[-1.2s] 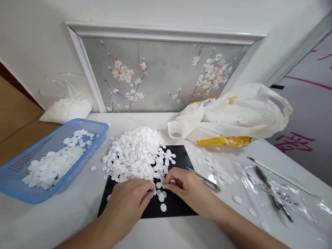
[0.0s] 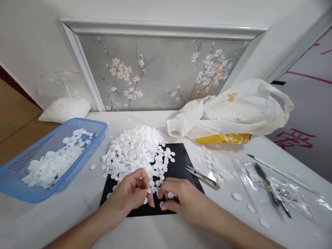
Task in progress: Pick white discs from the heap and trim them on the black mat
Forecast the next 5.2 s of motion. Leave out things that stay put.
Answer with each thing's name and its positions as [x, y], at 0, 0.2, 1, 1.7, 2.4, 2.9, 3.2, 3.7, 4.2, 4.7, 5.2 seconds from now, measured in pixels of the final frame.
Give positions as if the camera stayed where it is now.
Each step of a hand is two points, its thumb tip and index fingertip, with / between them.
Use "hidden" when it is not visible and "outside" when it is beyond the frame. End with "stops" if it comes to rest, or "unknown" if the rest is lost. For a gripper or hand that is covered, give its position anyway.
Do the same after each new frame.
handful of white discs: [171, 195] [175, 190] [178, 191] [166, 192] [179, 175] [176, 177] [180, 172] [177, 175] [177, 181] [177, 177] [173, 181]
small white disc: [162, 205] [162, 205] [162, 205] [159, 196] hidden hidden hidden hidden hidden hidden hidden
right hand: [164, 205]/[161, 204] [170, 197]/[168, 200] [169, 199]/[167, 200] [162, 198]/[161, 198] [170, 167]/[173, 176] [167, 179]/[169, 183] [172, 175]/[171, 176] [169, 178]/[169, 179] [168, 181]/[171, 182] [169, 179]/[170, 181] [163, 181]/[165, 181]

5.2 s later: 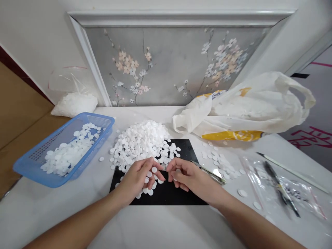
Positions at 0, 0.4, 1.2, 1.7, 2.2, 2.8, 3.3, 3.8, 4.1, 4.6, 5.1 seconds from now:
handful of white discs: [177, 174] [168, 174] [161, 175] [164, 167] [169, 172] [165, 164] [165, 167] [160, 170] [159, 169] [160, 171] [163, 163]
handful of white discs: [148, 177] [132, 169] [131, 172] [133, 172] [123, 175] hidden hidden [133, 180] [134, 181] [133, 175] hidden
left hand: [158, 158]/[163, 171] [145, 151]/[142, 167] [148, 166]/[147, 173] [150, 171]/[150, 165] [134, 153]/[130, 168] [142, 174]/[143, 173] [143, 167]/[142, 173] [144, 163]/[145, 175] [146, 164]/[147, 174] [148, 170]/[143, 174] [136, 159]/[129, 171]
right hand: [168, 173]/[170, 173] [159, 180]/[161, 180] [154, 159]/[157, 170] [152, 167]/[151, 166] [160, 181]/[162, 181] [154, 168]/[153, 168] [152, 166]/[154, 172] [152, 167]/[156, 171] [149, 172]/[153, 172] [151, 177]/[147, 168] [153, 163]/[152, 165]

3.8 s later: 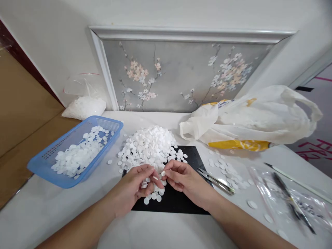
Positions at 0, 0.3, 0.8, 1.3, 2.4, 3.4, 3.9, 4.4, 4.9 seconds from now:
handful of white discs: [172, 174] [170, 174] [171, 176] [173, 167] [172, 175] [168, 176] [171, 174] [174, 169] [173, 169]
handful of white discs: [145, 183] [145, 184] [145, 178] hidden hidden [142, 181] [145, 183] [136, 170] [142, 174]
left hand: [157, 166]/[156, 179] [158, 167]/[158, 177] [159, 174]/[155, 177] [147, 162]/[140, 173] [154, 165]/[149, 174] [155, 166]/[149, 176] [159, 168]/[154, 180] [143, 163]/[138, 165] [157, 168]/[156, 171]
right hand: [165, 170]/[167, 175] [161, 176]/[164, 176] [162, 181]/[158, 172] [163, 167]/[162, 169] [161, 165]/[163, 170] [161, 168]/[166, 173] [163, 165]/[166, 169] [163, 169]/[163, 168] [159, 165]/[161, 173]

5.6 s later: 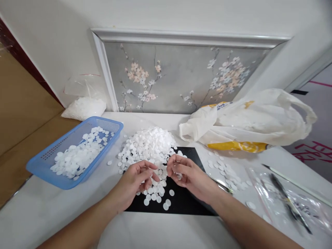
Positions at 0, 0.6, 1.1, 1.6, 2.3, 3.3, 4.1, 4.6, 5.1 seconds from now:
handful of white discs: [179, 176] [184, 181] [173, 185] [178, 181] [176, 180] [180, 174] [179, 175] [183, 175] [182, 174]
handful of white discs: [144, 181] [137, 179] [130, 177] [135, 176] [141, 175] hidden hidden [146, 173] [149, 186]
left hand: [155, 167]/[157, 171] [169, 202]/[170, 200] [143, 170]/[140, 171] [163, 185]/[162, 191] [158, 177]/[149, 177] [159, 175]/[153, 183] [158, 179]/[158, 184] [157, 170]/[153, 177] [161, 173]/[158, 182]
right hand: [170, 168]/[172, 170] [174, 185]/[179, 188] [165, 190]/[163, 189] [163, 181]/[168, 187] [167, 182]/[165, 184] [169, 178]/[171, 179] [173, 173]/[176, 176] [169, 179]/[173, 180] [168, 171]/[171, 178]

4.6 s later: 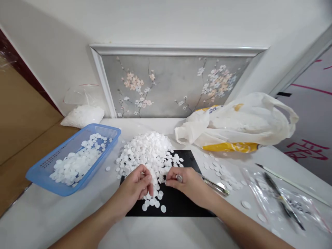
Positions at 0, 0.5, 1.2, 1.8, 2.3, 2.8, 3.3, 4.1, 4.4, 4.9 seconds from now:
handful of white discs: [179, 178] [178, 176] [175, 188] [169, 181] [175, 186] [176, 179] [175, 180] [172, 180] [173, 180] [180, 182]
handful of white discs: [143, 177] [146, 190] [144, 184] [143, 184] [142, 183] [143, 182] [143, 184] [142, 181] [143, 182] [145, 183]
left hand: [153, 173]/[150, 181] [157, 176]/[155, 185] [156, 183]/[151, 186] [144, 165]/[138, 181] [161, 180]/[159, 183] [158, 178]/[157, 185] [160, 178]/[159, 188] [157, 176]/[153, 184] [159, 177]/[153, 184] [161, 180]/[154, 187]
right hand: [166, 182]/[170, 183] [164, 174]/[168, 181] [163, 176]/[166, 184] [161, 182]/[161, 183] [159, 185]/[161, 190] [162, 177]/[166, 182] [159, 177]/[163, 183] [162, 169]/[166, 177] [164, 167]/[166, 178] [171, 160]/[166, 180]

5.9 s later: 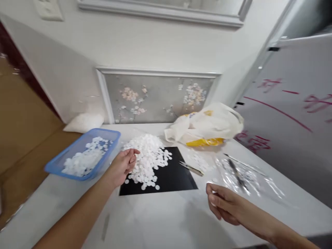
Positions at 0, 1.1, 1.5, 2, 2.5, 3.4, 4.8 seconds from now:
left hand: [138, 147]/[139, 154] [120, 150]/[119, 148] [150, 182]/[148, 174] [154, 164]/[158, 166] [155, 164]/[156, 166] [157, 168]/[155, 170] [152, 173]/[152, 176]
right hand: [204, 195]/[213, 203] [147, 176]/[144, 174] [156, 169]/[152, 171] [155, 169]/[154, 173] [156, 166]/[157, 170] [153, 167]/[157, 173] [163, 168]/[164, 166]

